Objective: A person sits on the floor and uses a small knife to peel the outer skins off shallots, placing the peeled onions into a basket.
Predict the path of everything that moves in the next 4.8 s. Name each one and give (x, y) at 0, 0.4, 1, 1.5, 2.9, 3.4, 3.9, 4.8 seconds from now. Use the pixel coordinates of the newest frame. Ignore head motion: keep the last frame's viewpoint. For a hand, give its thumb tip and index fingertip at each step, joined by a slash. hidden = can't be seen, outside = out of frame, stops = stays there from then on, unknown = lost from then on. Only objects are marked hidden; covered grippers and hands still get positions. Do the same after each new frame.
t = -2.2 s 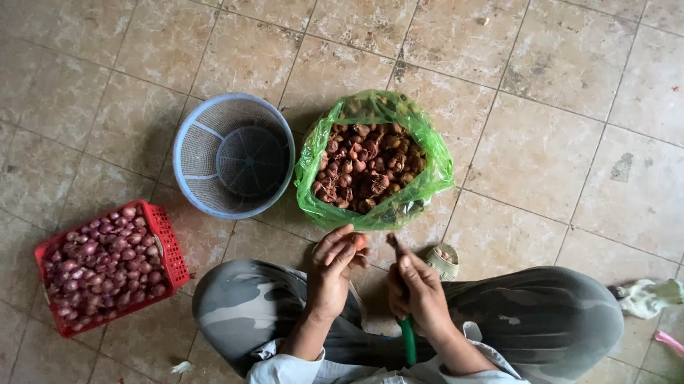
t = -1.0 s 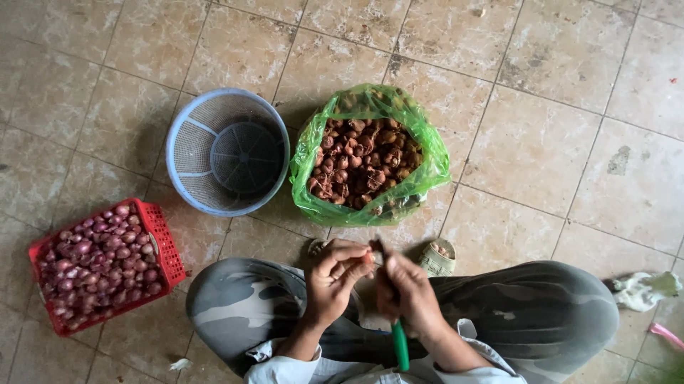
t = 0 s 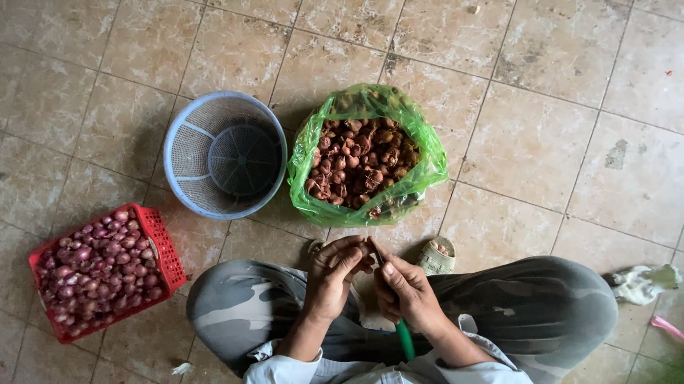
small shallot: (364, 252) (358, 252) (351, 248) (357, 254) (356, 258) (360, 259) (362, 262) (366, 257)
left hand: (356, 256)/(361, 241) (357, 255)/(360, 241) (350, 253)/(352, 233) (353, 258)/(352, 241) (357, 261)/(359, 245) (354, 259)/(354, 240) (353, 262)/(349, 248) (354, 259)/(356, 237)
right hand: (385, 267)/(367, 241) (386, 266)/(370, 239) (389, 261)/(379, 234) (382, 275)/(364, 241) (382, 271)/(362, 241) (383, 273)/(370, 235) (384, 268)/(364, 243) (384, 266)/(364, 243)

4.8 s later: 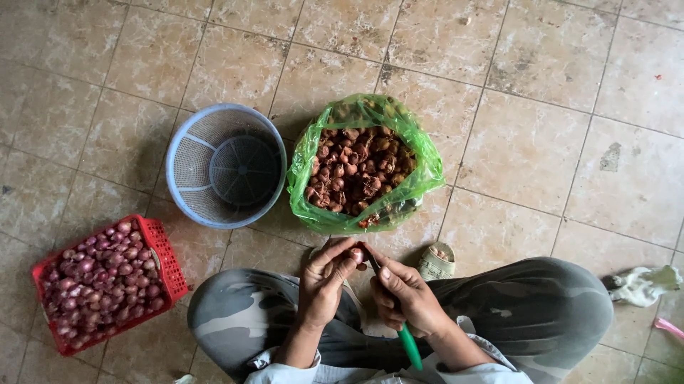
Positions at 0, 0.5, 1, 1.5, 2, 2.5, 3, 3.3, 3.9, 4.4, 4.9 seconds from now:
small shallot: (358, 252) (363, 250) (357, 252) (360, 249) (294, 225) (240, 180) stops
small shallot: hidden hidden hidden hidden hidden hidden (350, 178) (355, 231) (361, 251) stops
left hand: (354, 263)/(355, 242) (356, 266)/(354, 240) (348, 258)/(352, 240) (347, 260)/(347, 242) (301, 232)/(305, 222) (300, 182)/(298, 196) (349, 181)/(355, 175) (355, 230)/(366, 217) (363, 264)/(364, 240) (366, 263)/(367, 243) (365, 265)/(365, 248)
right hand: (384, 270)/(364, 248) (376, 280)/(362, 241) (391, 261)/(375, 237) (387, 267)/(366, 243) (387, 258)/(379, 237) (390, 255)/(382, 237) (394, 252)/(383, 233) (392, 266)/(384, 232) (372, 286)/(366, 249) (374, 283)/(366, 253) (378, 278)/(365, 255)

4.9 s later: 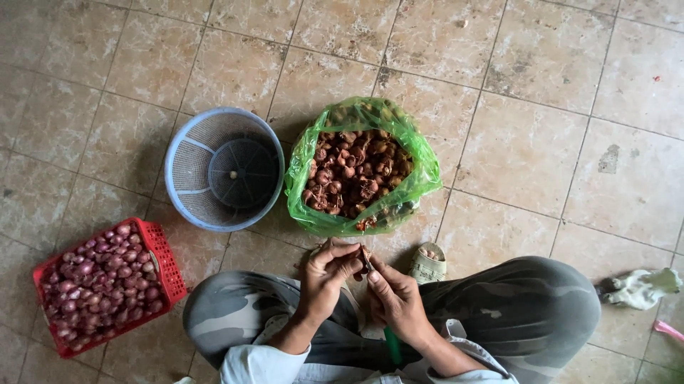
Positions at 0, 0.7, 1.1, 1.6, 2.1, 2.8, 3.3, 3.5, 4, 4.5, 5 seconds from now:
small knife with green handle: (383, 308) (389, 308) (398, 313) (392, 316) (392, 318) (387, 317) (389, 317) (392, 312) (391, 319) stops
left hand: (360, 264)/(360, 248) (367, 268)/(363, 242) (358, 271)/(353, 249) (350, 264)/(346, 262) (343, 250)/(361, 243) (363, 270)/(361, 245) (367, 276)/(365, 257) (360, 272)/(356, 242) (360, 268)/(358, 246) (361, 275)/(356, 249) (359, 274)/(352, 250)
right hand: (374, 277)/(361, 255) (380, 272)/(371, 251) (395, 270)/(390, 244) (382, 284)/(377, 253) (383, 280)/(379, 250) (376, 287)/(368, 255) (380, 280)/(370, 255) (389, 269)/(378, 243) (378, 289)/(368, 246) (385, 283)/(367, 252) (375, 292)/(365, 253)

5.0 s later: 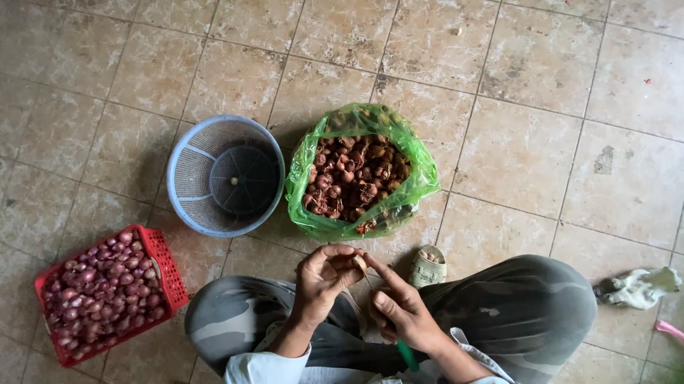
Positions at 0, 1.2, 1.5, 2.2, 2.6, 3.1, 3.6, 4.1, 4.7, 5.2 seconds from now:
left hand: (359, 276)/(352, 253) (354, 279)/(356, 252) (353, 271)/(350, 260) (356, 269)/(353, 248) (356, 272)/(353, 258) (358, 279)/(351, 258) (356, 277)/(349, 256) (355, 272)/(353, 252) stops
right hand: (375, 293)/(364, 255) (391, 276)/(378, 249) (389, 277)/(376, 250) (380, 294)/(369, 254) (384, 281)/(367, 255) (380, 296)/(364, 258) (374, 297)/(359, 262) (378, 291)/(362, 262) (372, 293)/(362, 251) (374, 290)/(363, 252)

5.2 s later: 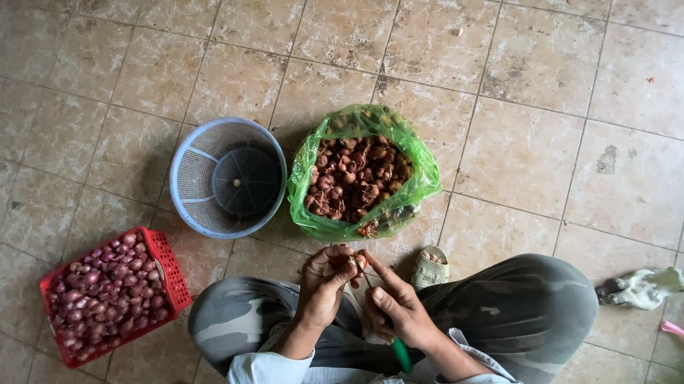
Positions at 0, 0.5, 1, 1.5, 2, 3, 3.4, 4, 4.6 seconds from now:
small shallot: (358, 261) (352, 262) (276, 221) (227, 183) stops
small shallot: hidden hidden hidden (353, 267) (351, 252) (357, 260) (359, 261) (355, 261) (360, 264)
left hand: (352, 269)/(351, 252) (350, 272)/(353, 247) (278, 226)/(282, 210) (357, 275)/(367, 260) (350, 267)/(351, 242) (359, 273)/(357, 256) (361, 277)/(359, 260) (354, 272)/(360, 254) (356, 275)/(353, 270)
right hand: (374, 291)/(363, 253) (380, 285)/(367, 255) (387, 274)/(375, 248) (388, 281)/(362, 271) (383, 284)/(374, 246) (370, 293)/(365, 255) (375, 285)/(367, 261) (390, 279)/(383, 244) (372, 289)/(362, 256)

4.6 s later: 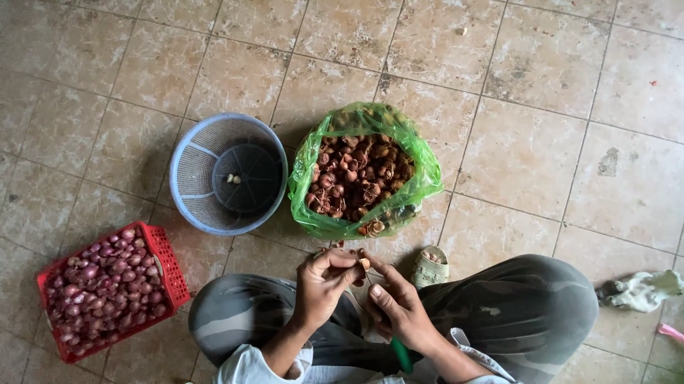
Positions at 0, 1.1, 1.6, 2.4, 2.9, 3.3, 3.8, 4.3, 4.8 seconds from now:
small shallot: (361, 262) (357, 263) (357, 264) (356, 261) (357, 264) (357, 269) (356, 271) (269, 226) (217, 199)
left hand: (357, 273)/(354, 268) (352, 270)/(355, 255) (356, 278)/(354, 258) (349, 266)/(349, 260) (351, 273)/(353, 255) (355, 280)/(353, 257) (355, 280)/(351, 276) (276, 229)/(278, 231) (334, 204)/(342, 207)
right hand: (373, 288)/(363, 254) (387, 282)/(369, 256) (381, 288)/(364, 267) (372, 294)/(362, 257) (376, 293)/(363, 257) (393, 272)/(378, 251) (371, 295)/(361, 260) (389, 276)/(386, 246) (388, 274)/(381, 255)

